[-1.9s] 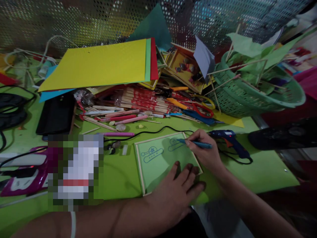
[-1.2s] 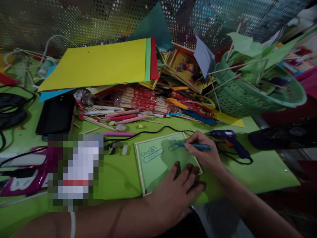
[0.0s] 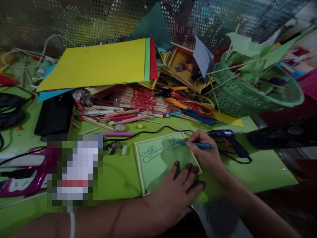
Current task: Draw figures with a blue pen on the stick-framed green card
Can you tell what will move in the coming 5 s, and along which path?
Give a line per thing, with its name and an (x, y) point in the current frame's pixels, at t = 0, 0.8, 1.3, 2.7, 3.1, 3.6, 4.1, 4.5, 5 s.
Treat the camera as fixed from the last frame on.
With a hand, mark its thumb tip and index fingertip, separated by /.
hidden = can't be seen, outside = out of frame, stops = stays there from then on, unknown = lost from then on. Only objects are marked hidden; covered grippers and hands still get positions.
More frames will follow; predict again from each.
blue pen: (195, 144) (193, 134) (187, 137) (185, 138) (182, 139) (181, 139) (180, 139) (185, 138) (187, 140)
right hand: (186, 142)/(191, 143) (186, 133)/(188, 133) (178, 135)/(183, 136) (177, 137)/(182, 137) (174, 138)/(179, 138) (173, 138)/(178, 139) (171, 138)/(176, 139) (177, 137)/(181, 138) (179, 138)/(183, 140)

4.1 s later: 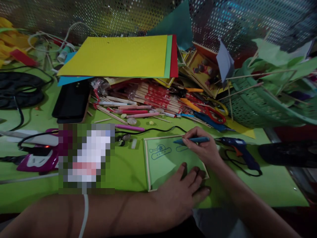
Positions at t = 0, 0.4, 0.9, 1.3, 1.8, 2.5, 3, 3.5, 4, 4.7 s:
blue pen: (192, 140) (198, 140) (198, 142) (198, 142) (196, 142) (194, 143) (193, 145) (199, 142) (197, 142) (197, 142)
right hand: (183, 138)/(187, 140) (189, 138)/(192, 139) (191, 139)/(195, 142) (190, 140)/(194, 142) (187, 140)/(191, 142) (185, 141)/(190, 143) (184, 143)/(189, 145) (191, 139)/(194, 141) stops

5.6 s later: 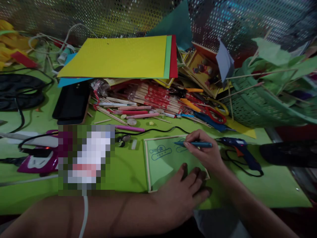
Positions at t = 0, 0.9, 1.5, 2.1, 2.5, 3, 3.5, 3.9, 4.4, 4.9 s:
blue pen: (194, 143) (192, 144) (191, 146) (197, 143) (195, 144) (195, 144) (195, 144) (215, 141) (206, 152) (204, 153)
right hand: (185, 141)/(190, 143) (183, 142)/(188, 143) (183, 144)/(187, 146) (189, 142)/(193, 144) (186, 142)/(191, 144) (186, 142)/(191, 144) (186, 142)/(191, 144) (208, 138)/(208, 137) (198, 149)/(201, 150) (196, 149)/(200, 151)

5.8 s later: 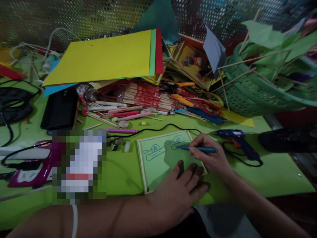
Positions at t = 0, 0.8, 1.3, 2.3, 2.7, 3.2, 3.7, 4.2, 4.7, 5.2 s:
blue pen: (197, 149) (199, 148) (199, 148) (202, 147) (203, 148) (207, 145) (206, 145) (208, 145) (230, 140) (238, 158)
left hand: (197, 208)/(208, 184) (195, 208)/(208, 183) (196, 208)/(208, 184) (197, 208)/(207, 183) (196, 208)/(208, 183) (196, 208)/(207, 183) (196, 208)/(207, 183) (195, 208)/(207, 183) (211, 222)/(216, 192) (165, 205)/(168, 186)
right hand: (190, 147)/(194, 149) (191, 146)/(196, 147) (192, 146)/(196, 147) (195, 145)/(199, 147) (194, 145)/(199, 146) (199, 142)/(204, 145) (198, 143)/(202, 145) (201, 141)/(205, 144) (222, 134)/(225, 135) (233, 154)/(228, 147)

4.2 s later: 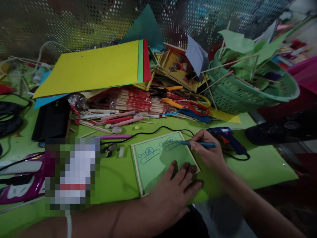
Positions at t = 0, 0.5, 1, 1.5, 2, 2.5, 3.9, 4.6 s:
blue pen: (198, 144) (216, 137) (225, 154) (228, 159) (209, 148) (217, 151) (222, 156) (221, 158)
left hand: (192, 207)/(201, 181) (205, 219)/(209, 188) (161, 207)/(163, 187) (164, 204)/(164, 183) (161, 205)/(161, 185) (164, 207)/(161, 185) (146, 193)/(153, 184) (148, 208)/(148, 197)
right hand: (191, 141)/(195, 143) (209, 132)/(212, 133) (219, 150)/(216, 145) (224, 156)/(217, 147) (202, 151)/(200, 138) (212, 152)/(207, 137) (218, 157)/(209, 145) (219, 157)/(210, 145)

